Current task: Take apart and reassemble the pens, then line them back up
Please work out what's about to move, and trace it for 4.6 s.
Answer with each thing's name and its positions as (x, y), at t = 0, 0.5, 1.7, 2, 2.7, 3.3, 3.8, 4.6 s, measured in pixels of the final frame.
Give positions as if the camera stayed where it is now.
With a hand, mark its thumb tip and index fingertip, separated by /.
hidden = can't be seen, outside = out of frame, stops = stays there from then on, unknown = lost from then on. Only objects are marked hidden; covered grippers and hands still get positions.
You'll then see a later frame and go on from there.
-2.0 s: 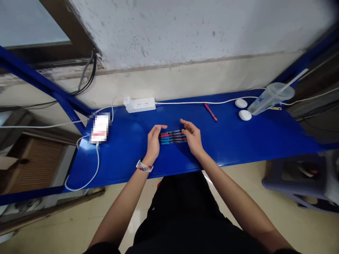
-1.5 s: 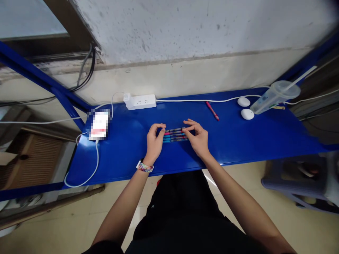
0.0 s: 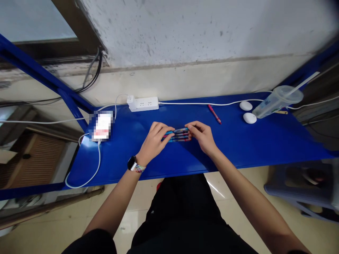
blue pen with blue clicker: (178, 131) (176, 112) (174, 111) stops
left hand: (174, 135)/(176, 131) (170, 116)/(172, 115) (163, 113)/(163, 115) (159, 109)/(160, 117) (157, 109)/(158, 113) (155, 106)/(157, 113) (156, 105)/(158, 116) (160, 110)/(160, 116)
right hand: (187, 126)/(186, 128) (182, 110)/(184, 111) (184, 111)/(184, 110) (186, 109)/(186, 109) (191, 108)/(191, 106) (194, 107)/(194, 104) (191, 108)/(191, 106) (191, 108)/(190, 106)

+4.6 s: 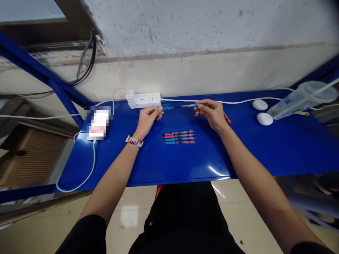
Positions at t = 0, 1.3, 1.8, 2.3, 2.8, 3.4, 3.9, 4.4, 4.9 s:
left hand: (162, 107)/(162, 115) (168, 112)/(165, 114) (166, 110)/(168, 108) (170, 115)/(170, 112) (170, 114)/(171, 111) (170, 113)/(167, 108) stops
right hand: (197, 106)/(196, 104) (190, 111)/(190, 109) (189, 112)/(189, 109) (188, 112)/(189, 110) (190, 112)/(190, 109) (197, 108)/(185, 104) (195, 106)/(186, 104) (194, 106)/(187, 102) (196, 107)/(190, 101)

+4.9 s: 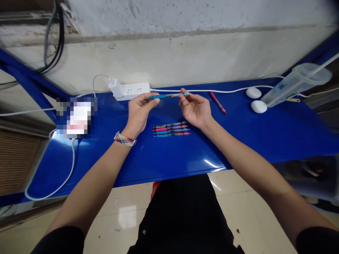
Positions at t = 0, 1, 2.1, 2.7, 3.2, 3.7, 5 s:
blue pen with blue clicker: (168, 96) (170, 96) (171, 96) (170, 97) (170, 98) (168, 106) (173, 123)
left hand: (162, 101)/(158, 96) (163, 102)/(159, 97) (163, 103)/(160, 98) (163, 102)/(159, 97) (162, 104)/(158, 99) (160, 110)/(157, 105) (166, 123)/(166, 123)
right hand: (188, 95)/(182, 90) (190, 95)/(182, 88) (189, 92)/(183, 88) (190, 90)/(181, 89) (190, 90)/(181, 90) (179, 102)/(180, 102) (185, 120)/(184, 121)

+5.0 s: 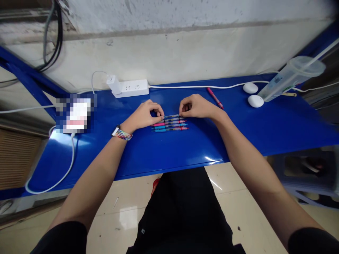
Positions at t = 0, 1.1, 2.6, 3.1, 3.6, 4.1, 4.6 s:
blue pen with red clicker: (170, 129) (170, 129) (169, 141) (167, 127) (173, 101) (168, 94) (166, 95)
left hand: (163, 118)/(163, 118) (162, 116)/(162, 118) (164, 107)/(164, 112) (160, 96)/(165, 103) (164, 103)/(161, 100) (158, 99)/(153, 96) (150, 85)/(150, 102)
right hand: (182, 115)/(181, 116) (182, 116)/(181, 117) (169, 140)/(176, 135) (173, 130)/(174, 130) (173, 103)/(175, 106) (179, 90)/(182, 92) (176, 92)/(178, 92)

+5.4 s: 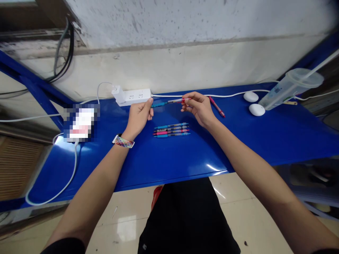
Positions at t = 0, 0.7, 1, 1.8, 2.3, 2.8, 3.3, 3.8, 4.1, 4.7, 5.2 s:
blue pen with red clicker: (169, 102) (172, 97) (173, 96) (173, 96) (173, 96) (174, 96) (174, 96) (174, 96) (174, 96) (171, 103) (171, 102)
left hand: (154, 97)/(152, 115) (153, 99)/(152, 102) (151, 96)/(150, 105) (151, 96)/(151, 103) (151, 96)/(150, 103) (151, 95)/(150, 104) (151, 95)/(150, 104) (151, 94)/(149, 104) (151, 94)/(149, 104) (156, 97)/(155, 114) (156, 99)/(159, 103)
right hand: (183, 100)/(184, 99) (192, 95)/(192, 95) (194, 96)/(194, 92) (195, 91)/(196, 91) (196, 91)/(197, 90) (196, 92)/(197, 91) (196, 93)/(197, 91) (195, 93)/(196, 91) (196, 93)/(197, 91) (183, 104)/(183, 100) (184, 102)/(184, 100)

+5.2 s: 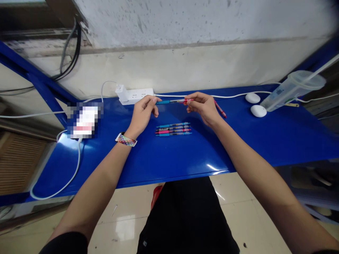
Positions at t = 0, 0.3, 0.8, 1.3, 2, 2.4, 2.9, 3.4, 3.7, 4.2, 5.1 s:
left hand: (159, 98)/(162, 102) (160, 102)/(162, 100) (165, 109)/(164, 106) (164, 107)/(164, 105) (163, 103)/(158, 101) (164, 103)/(159, 100) (164, 104)/(160, 100) (164, 103)/(160, 100) (164, 103)/(160, 100) stops
right hand: (186, 102)/(186, 99) (185, 103)/(185, 100) (184, 103)/(185, 101) (185, 103)/(185, 101) (192, 93)/(181, 97) (191, 93)/(183, 97) (191, 93)/(184, 95) (191, 93)/(186, 97) (190, 94)/(185, 97) (194, 95)/(185, 90) (193, 97)/(189, 91)

